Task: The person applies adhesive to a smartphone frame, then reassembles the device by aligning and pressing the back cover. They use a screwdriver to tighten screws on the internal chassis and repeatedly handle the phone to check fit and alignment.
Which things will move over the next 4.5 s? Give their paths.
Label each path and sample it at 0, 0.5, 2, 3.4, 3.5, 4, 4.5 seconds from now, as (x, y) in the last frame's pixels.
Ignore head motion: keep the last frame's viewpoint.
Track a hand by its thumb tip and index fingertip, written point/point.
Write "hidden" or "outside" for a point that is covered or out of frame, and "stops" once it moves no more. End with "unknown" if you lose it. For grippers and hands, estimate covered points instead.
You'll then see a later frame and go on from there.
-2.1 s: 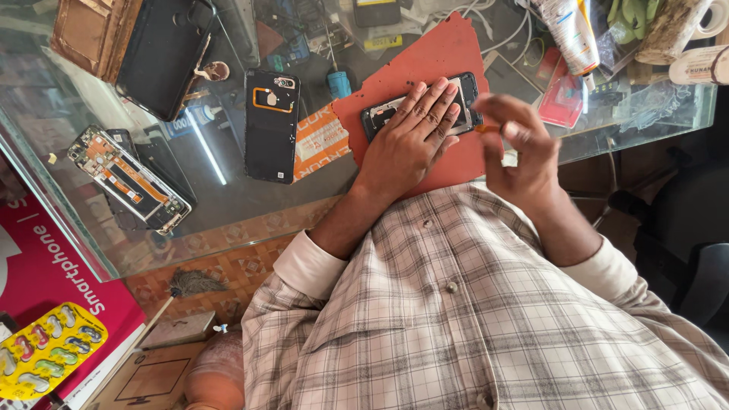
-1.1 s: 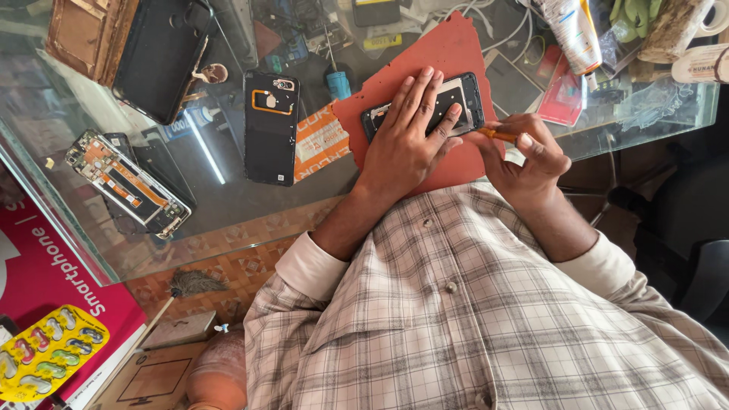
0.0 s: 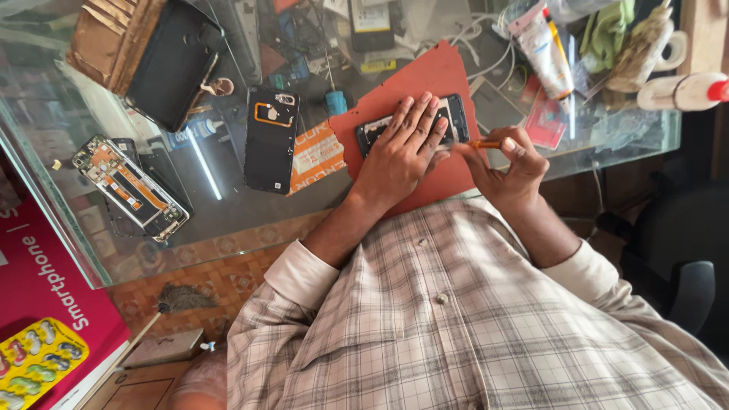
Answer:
orange-handled precision screwdriver: (485, 145) (474, 148) (524, 139) (495, 177) (491, 173) (462, 122) (456, 121)
left hand: (447, 153)/(443, 115) (445, 152)/(441, 116) (288, 111)/(282, 115) (441, 173)/(415, 160) (443, 167)/(416, 155) (426, 135)/(425, 112) (417, 135)/(418, 115)
right hand: (459, 149)/(509, 139) (461, 147)/(491, 131) (501, 145)/(564, 137) (472, 182)/(536, 176) (478, 174)/(529, 171) (462, 129)/(485, 111) (441, 135)/(472, 115)

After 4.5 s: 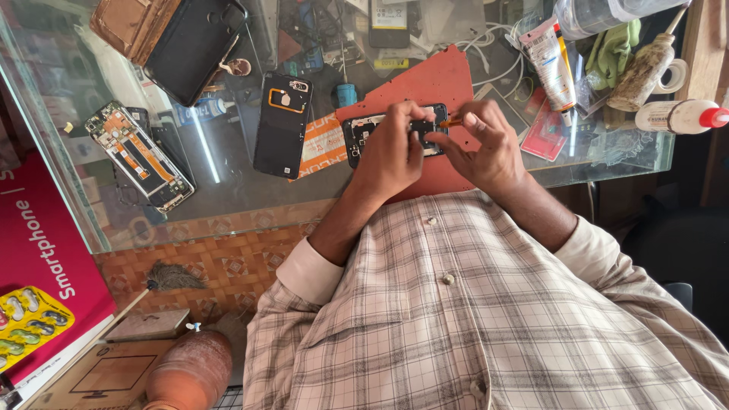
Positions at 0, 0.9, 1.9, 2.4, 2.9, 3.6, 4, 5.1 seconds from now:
orange-handled precision screwdriver: (452, 122) (447, 120) (453, 116) (446, 119) (451, 119) (465, 147) (453, 135) (455, 133)
left hand: (413, 134)/(416, 113) (298, 97)/(294, 92) (382, 132)/(367, 118) (401, 136)/(385, 123) (405, 136)/(386, 124) (426, 152)/(401, 140) (435, 144)/(419, 118) (432, 155)/(426, 123)
right hand: (437, 135)/(468, 116) (434, 129)/(464, 107) (442, 121)/(472, 100) (442, 132)/(462, 116) (441, 123)/(462, 107) (447, 157)/(502, 141) (455, 147)/(468, 130) (448, 150)/(474, 126)

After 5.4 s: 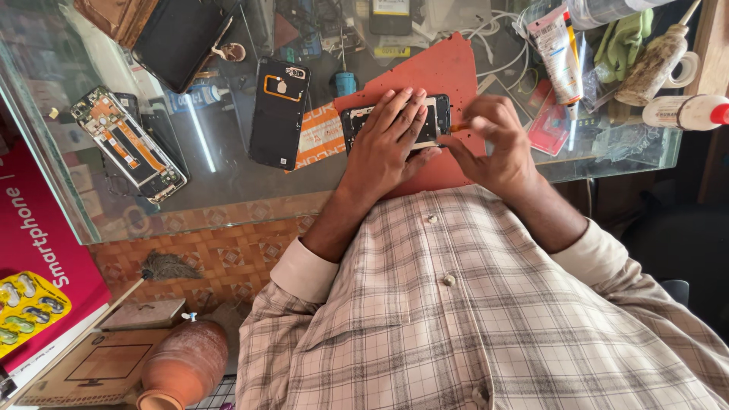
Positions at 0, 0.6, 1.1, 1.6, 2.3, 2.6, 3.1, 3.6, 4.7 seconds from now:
orange-handled precision screwdriver: (459, 128) (454, 126) (459, 125) (461, 124) (516, 114) (518, 115) (508, 147) (499, 167) (463, 88)
left hand: (438, 149)/(423, 105) (433, 142)/(422, 104) (436, 142)/(421, 106) (373, 128)/(369, 111) (299, 93)/(295, 92) (297, 83)/(290, 79) (409, 132)/(389, 123) (442, 167)/(410, 157) (432, 111)/(437, 79)
right hand: (448, 139)/(477, 113) (443, 140)/(475, 117) (438, 135)/(474, 114) (454, 128)/(484, 112) (495, 124)/(546, 115) (498, 124)/(551, 116) (480, 153)/(553, 146) (473, 168)/(546, 169) (464, 96)/(486, 76)

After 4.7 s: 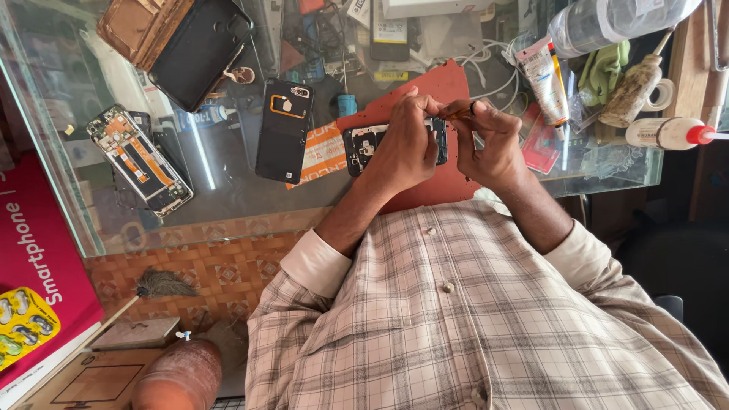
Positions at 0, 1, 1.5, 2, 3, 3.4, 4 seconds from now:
orange-handled precision screwdriver: (458, 114) (455, 114) (449, 112) (452, 114) (503, 145) (489, 173) (474, 179)
left hand: (429, 134)/(434, 106) (440, 170)/(428, 127) (439, 170)/(428, 128) (344, 129)/(333, 132) (368, 159)/(360, 157) (428, 177)/(410, 164) (431, 176)/(406, 158)
right hand: (459, 121)/(479, 104) (442, 115)/(470, 96) (445, 118)/(466, 102) (444, 123)/(473, 102) (484, 151)/(541, 143) (466, 180)/(532, 176) (457, 184)/(517, 176)

